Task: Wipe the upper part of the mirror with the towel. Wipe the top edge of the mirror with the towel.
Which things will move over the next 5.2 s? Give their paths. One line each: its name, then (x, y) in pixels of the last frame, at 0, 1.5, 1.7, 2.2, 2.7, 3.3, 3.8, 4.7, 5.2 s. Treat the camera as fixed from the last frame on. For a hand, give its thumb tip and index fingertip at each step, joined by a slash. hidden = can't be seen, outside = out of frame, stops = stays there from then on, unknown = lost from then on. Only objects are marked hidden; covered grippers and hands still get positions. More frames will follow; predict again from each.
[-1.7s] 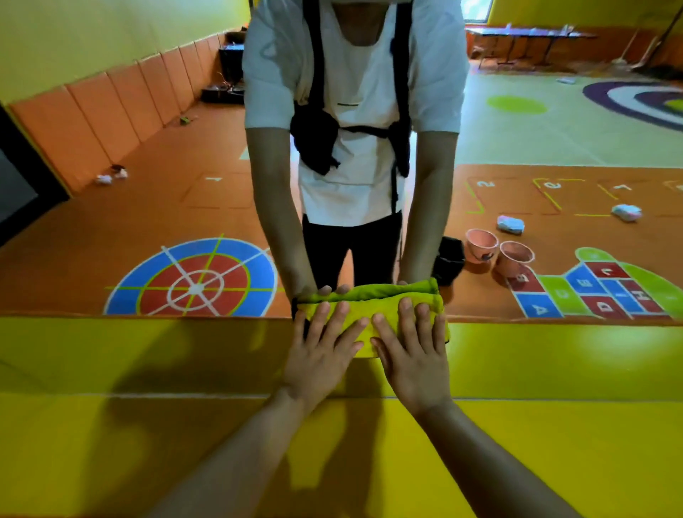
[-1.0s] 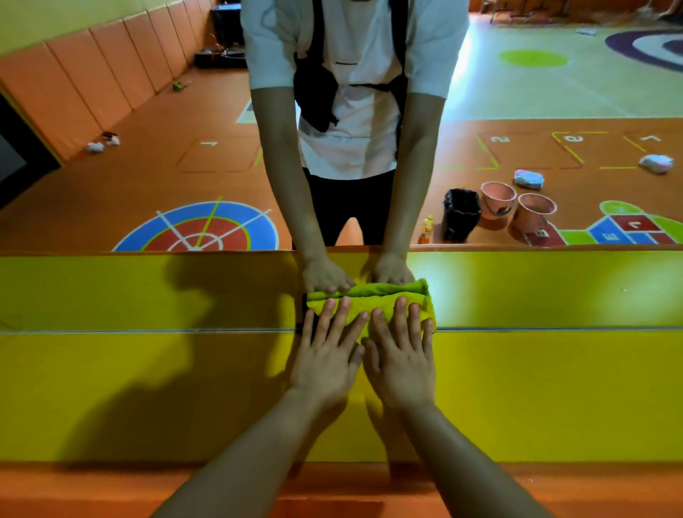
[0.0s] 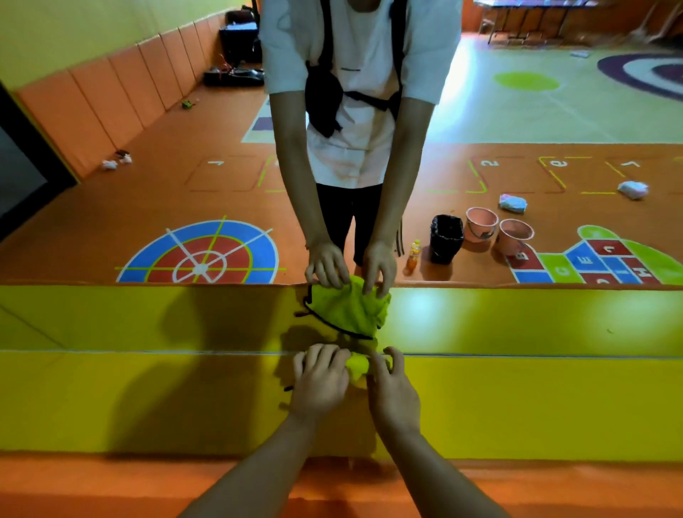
yellow towel with black trim: (355, 365) hidden hidden hidden hidden hidden outside outside (518, 129)

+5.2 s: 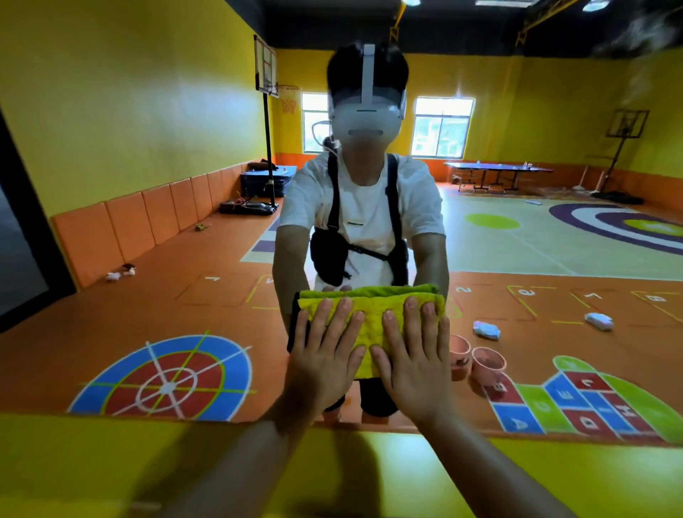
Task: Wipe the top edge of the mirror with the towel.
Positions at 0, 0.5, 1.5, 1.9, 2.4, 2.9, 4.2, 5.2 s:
yellow towel with black trim: (368, 334) (362, 413) outside outside outside (426, 446) outside outside
left hand: (364, 345)/(357, 307) (359, 429)/(352, 394) outside/(345, 511) outside outside (402, 401)/(402, 380) outside outside
right hand: (376, 342)/(392, 306) (365, 430)/(381, 396) outside/(370, 511) outside outside (467, 428)/(449, 389) outside outside

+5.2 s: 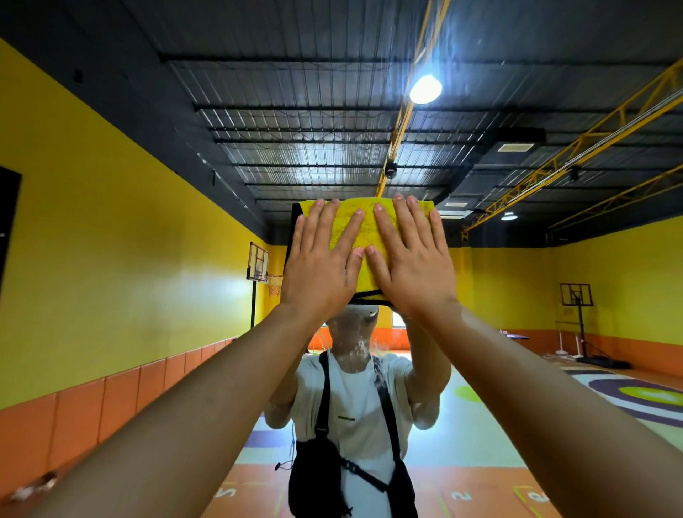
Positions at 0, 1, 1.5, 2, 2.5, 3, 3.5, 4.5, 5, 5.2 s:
yellow towel with black trim: (364, 248) (363, 363) (363, 428) (363, 510) outside outside outside outside outside outside
left hand: (355, 246)/(352, 210) (353, 366)/(336, 321) (355, 433)/(339, 387) (355, 517)/(339, 466) outside outside outside outside outside (483, 487)/(493, 473)
right hand: (375, 244)/(388, 204) (373, 362)/(386, 319) (375, 430)/(388, 384) (373, 514)/(387, 463) outside outside outside outside outside (584, 493)/(571, 466)

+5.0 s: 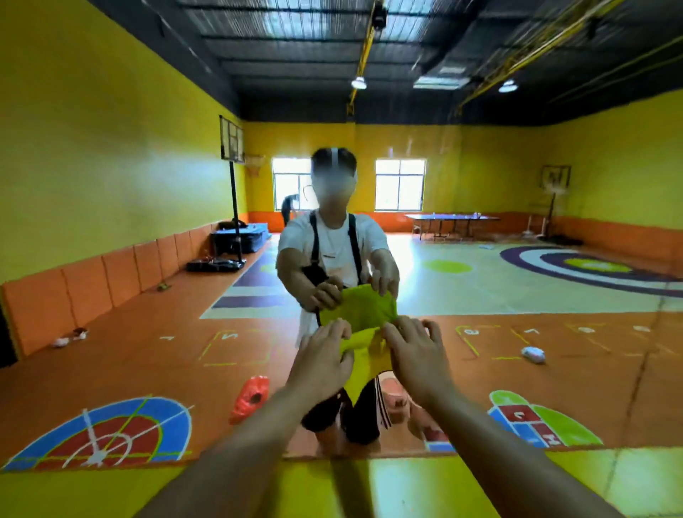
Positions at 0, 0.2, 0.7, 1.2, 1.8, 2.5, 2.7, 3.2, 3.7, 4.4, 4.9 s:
yellow towel with black trim: (364, 358) (385, 253) (422, 68) (417, 68) (419, 126) (416, 222) (415, 253) (412, 347) (410, 436) outside outside
left hand: (350, 350)/(348, 336) (358, 240)/(362, 229) (393, 48)/(404, 32) (414, 60)/(412, 18) (414, 122)/(412, 86) (411, 224)/(407, 193) (412, 260)/(406, 230) (410, 354)/(404, 326) (401, 451)/(400, 425) outside (446, 508)/(438, 483)
right hand: (393, 349)/(387, 331) (413, 235)/(412, 224) (455, 31)/(448, 25) (432, 56)/(444, 21) (439, 121)/(445, 90) (432, 222)/(438, 193) (428, 256)/(434, 230) (420, 353)/(424, 328) (416, 448)/(419, 425) outside (469, 503)/(460, 490)

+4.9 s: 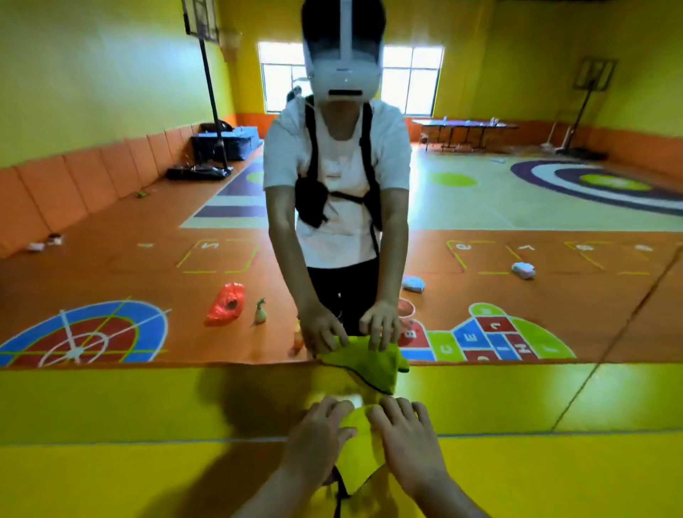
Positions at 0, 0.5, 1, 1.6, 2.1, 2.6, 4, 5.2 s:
yellow towel with black trim: (360, 446) (533, 71) outside outside outside outside (470, 278) (431, 439)
left hand: (360, 434)/(356, 407) (506, 61)/(524, 24) outside outside outside outside (467, 291)/(470, 256) (422, 462)/(419, 437)
right hand: (388, 430)/(381, 415) (578, 72)/(576, 31) outside outside outside outside (476, 293)/(484, 263) (439, 474)/(434, 447)

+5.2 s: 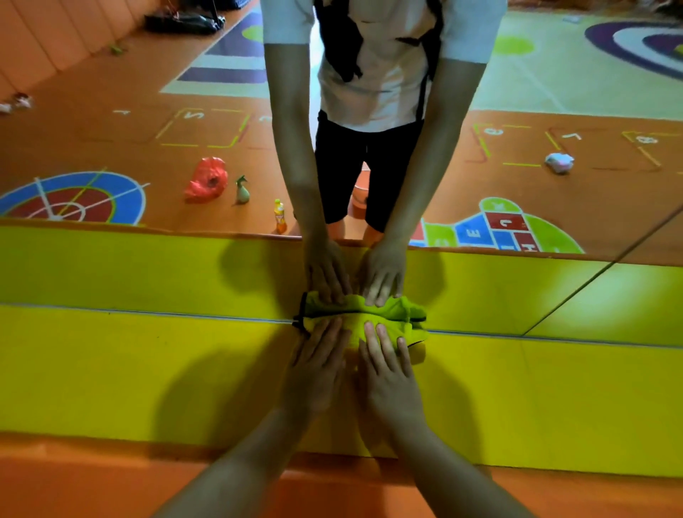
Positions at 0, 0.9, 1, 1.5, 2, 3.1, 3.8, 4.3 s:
yellow towel with black trim: (361, 333) outside hidden hidden hidden hidden hidden outside

